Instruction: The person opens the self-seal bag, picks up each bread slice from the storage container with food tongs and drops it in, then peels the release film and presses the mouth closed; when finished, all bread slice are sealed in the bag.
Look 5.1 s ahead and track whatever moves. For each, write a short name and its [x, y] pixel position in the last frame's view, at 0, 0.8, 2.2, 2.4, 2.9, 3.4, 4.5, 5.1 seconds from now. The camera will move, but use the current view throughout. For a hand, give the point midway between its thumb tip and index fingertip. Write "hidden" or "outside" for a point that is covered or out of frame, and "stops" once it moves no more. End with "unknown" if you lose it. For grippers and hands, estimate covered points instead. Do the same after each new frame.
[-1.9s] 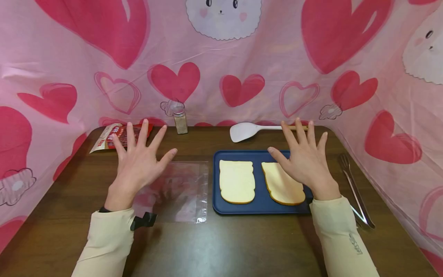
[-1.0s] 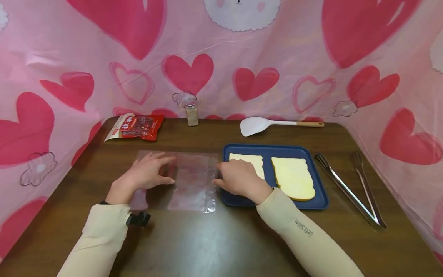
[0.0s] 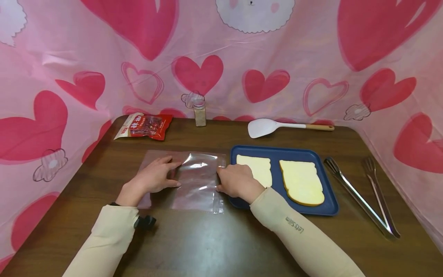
clear self-seal plastic bag: [182, 182] [182, 181] [181, 179] [179, 178] [181, 174] stops
left hand: [180, 175] [177, 174] [179, 178] [179, 175] [176, 168] [172, 163] [174, 164] [176, 166]

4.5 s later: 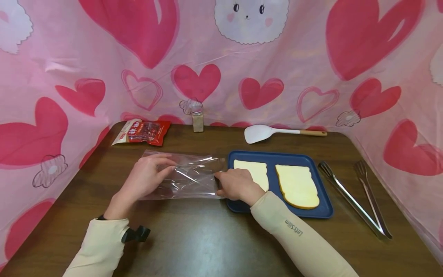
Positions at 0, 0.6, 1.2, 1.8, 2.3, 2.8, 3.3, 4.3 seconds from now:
metal food tongs: [362, 200] [362, 200] [362, 200] [362, 200] [362, 200] [364, 198] [367, 198] [311, 199]
right hand: [215, 188] [216, 188] [252, 173] [344, 179] [367, 198] [364, 204] [367, 198] [306, 202]

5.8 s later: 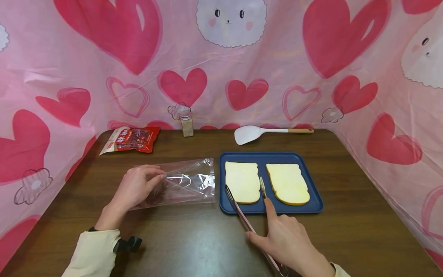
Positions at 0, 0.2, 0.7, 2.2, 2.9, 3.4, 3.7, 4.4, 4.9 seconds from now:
metal food tongs: [258, 219] [260, 219] [263, 217] [268, 206] [267, 204] [266, 204] [267, 203] [264, 198] [261, 197]
white bread slice: [243, 183] [243, 183] [245, 182] [245, 181] [245, 180] [243, 178] [242, 177] [232, 177] [224, 181]
right hand: [257, 220] [262, 219] [264, 218] [271, 211] [270, 211] [269, 213] [271, 214] [271, 208] [267, 206]

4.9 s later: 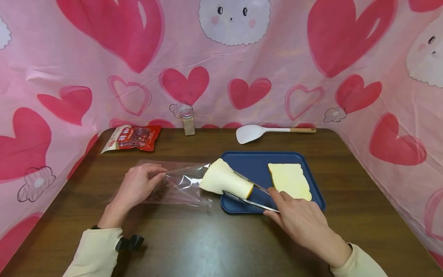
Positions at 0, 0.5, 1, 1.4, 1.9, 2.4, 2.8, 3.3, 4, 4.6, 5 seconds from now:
metal food tongs: [262, 197] [263, 196] [258, 194] [252, 190] [245, 187] [234, 186] [229, 185] [228, 185] [218, 183] [212, 181] [211, 184]
white bread slice: [226, 180] [225, 182] [219, 185] [214, 185] [207, 184] [196, 186] [190, 187] [190, 186] [181, 184] [176, 183] [176, 184]
left hand: [163, 175] [162, 174] [163, 173] [164, 174] [166, 175] [169, 173] stops
right hand: [268, 206] [269, 203] [264, 200] [258, 196] [250, 190] [239, 188] [234, 188] [234, 188] [222, 184] [215, 183] [214, 185]

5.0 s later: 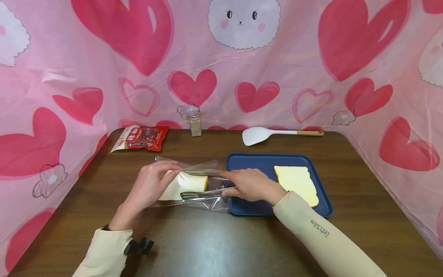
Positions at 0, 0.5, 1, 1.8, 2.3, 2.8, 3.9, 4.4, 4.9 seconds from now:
metal food tongs: [217, 185] [217, 185] [213, 185] [215, 184] [209, 184] [209, 185] [212, 187] [224, 187] [227, 188]
right hand: [220, 187] [220, 187] [217, 187] [219, 185] [213, 185] [212, 186] [216, 186] [229, 187] [234, 189]

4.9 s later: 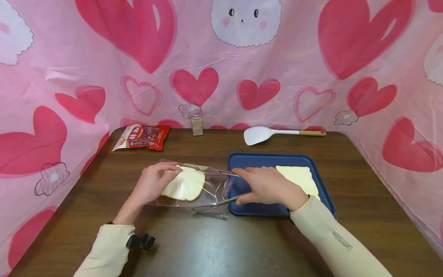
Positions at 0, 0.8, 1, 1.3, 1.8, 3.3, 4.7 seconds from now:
metal food tongs: [228, 188] [254, 179] [275, 174] [310, 185] [323, 211] [317, 209] [293, 198]
white bread slice: [300, 181] [300, 181] [300, 181] [300, 181] [300, 181] [300, 176] [269, 173]
right hand: [235, 189] [264, 183] [285, 181] [318, 194] [332, 214] [321, 213] [303, 209]

